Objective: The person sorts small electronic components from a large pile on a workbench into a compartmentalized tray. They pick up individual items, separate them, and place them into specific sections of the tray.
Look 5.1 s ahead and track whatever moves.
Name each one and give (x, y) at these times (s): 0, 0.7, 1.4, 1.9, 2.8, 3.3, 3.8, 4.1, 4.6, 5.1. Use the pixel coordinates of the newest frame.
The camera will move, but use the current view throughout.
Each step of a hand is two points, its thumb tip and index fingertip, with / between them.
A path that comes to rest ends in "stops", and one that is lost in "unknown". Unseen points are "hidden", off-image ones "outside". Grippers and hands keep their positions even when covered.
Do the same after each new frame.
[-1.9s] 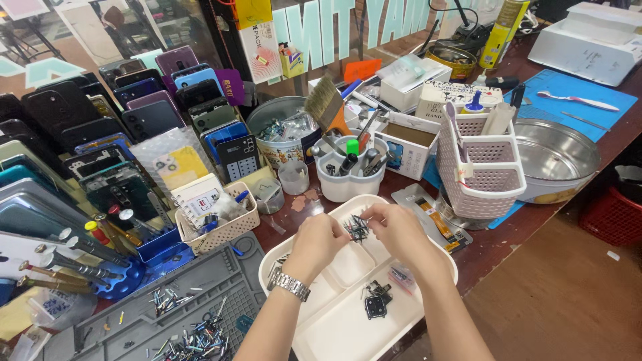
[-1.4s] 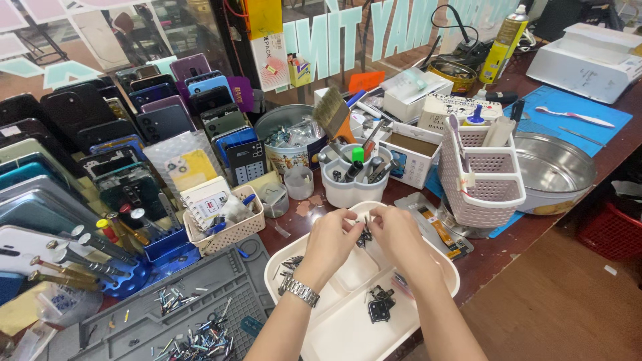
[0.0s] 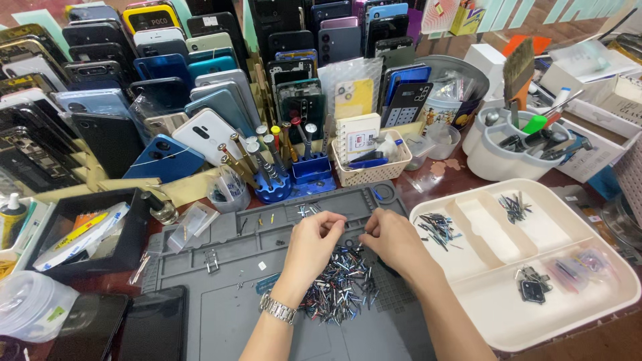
small dark phone button: hidden (355, 226) (465, 208) (528, 208) hidden hidden hidden hidden hidden hidden
left hand: (340, 223)/(341, 221) (355, 236)/(354, 236) (460, 203)/(458, 202) (522, 217)/(510, 218) (331, 252)/(331, 247) (326, 266)/(324, 256) (330, 267)/(326, 259) (328, 246)/(331, 245) (328, 243)/(330, 240) (331, 258)/(328, 253)
right hand: (361, 241)/(374, 231) (356, 220)/(360, 215) (472, 212)/(475, 212) (536, 214)/(538, 210) (360, 267)/(356, 255) (344, 261)/(348, 255) (347, 253)/(344, 243) (345, 254)/(339, 248) (345, 240)/(344, 230) (350, 242)/(350, 237)

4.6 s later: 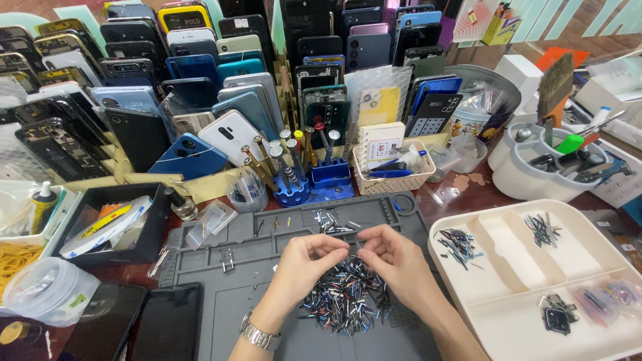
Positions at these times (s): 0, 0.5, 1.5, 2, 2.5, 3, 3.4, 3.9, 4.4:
small dark phone button: hidden hidden (353, 247) (400, 237) (350, 235) (352, 248) (365, 254) (452, 260) hidden
left hand: (342, 255)/(345, 251) (344, 270)/(342, 264) (349, 252)/(353, 253) (393, 239)/(397, 240) (346, 239)/(345, 237) (348, 249)/(349, 252) (357, 259)/(356, 259) (445, 259)/(443, 255) (403, 241)/(401, 235)
right hand: (360, 253)/(359, 241) (365, 255)/(364, 249) (360, 254)/(354, 246) (408, 242)/(403, 235) (363, 267)/(360, 259) (369, 264)/(375, 257) (376, 257)/(378, 248) (468, 253)/(470, 236) (420, 238)/(421, 233)

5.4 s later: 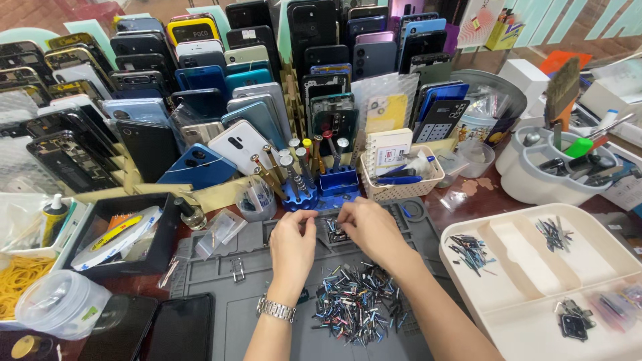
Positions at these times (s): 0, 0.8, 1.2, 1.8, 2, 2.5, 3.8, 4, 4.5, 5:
small silver phone button: hidden hidden hidden hidden hidden (339, 218) (332, 211) (339, 213) (466, 230) (576, 227)
left hand: (312, 219)/(313, 216) (318, 220)/(320, 216) (318, 220)/(319, 217) (327, 217)/(330, 217) (325, 215)/(328, 217) (329, 220)/(330, 215) (321, 211)/(326, 208) (330, 215)/(335, 212) (457, 226)/(460, 226) (556, 229)/(554, 228)
right hand: (343, 229)/(343, 223) (342, 227)/(344, 220) (338, 229)/(342, 225) (355, 218)/(354, 212) (347, 227)/(355, 220) (344, 218)/(348, 219) (342, 209)/(341, 208) (346, 214)/(345, 212) (476, 236)/(478, 232) (582, 233)/(584, 231)

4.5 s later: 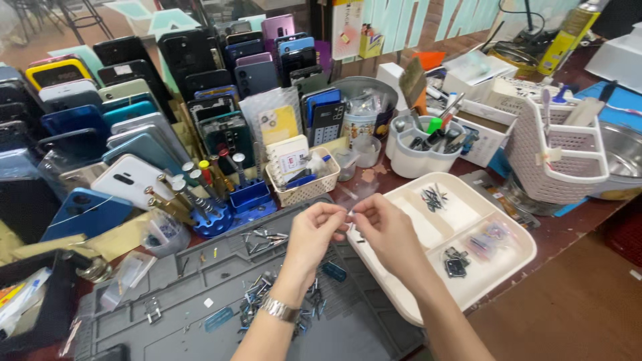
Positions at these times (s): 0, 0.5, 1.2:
small silver phone button: (350, 215) (436, 192) hidden
left hand: (342, 213)/(346, 212) (422, 196)/(422, 196) (338, 216)/(339, 217)
right hand: (356, 217)/(359, 213) (440, 195)/(442, 193) (364, 223)/(367, 210)

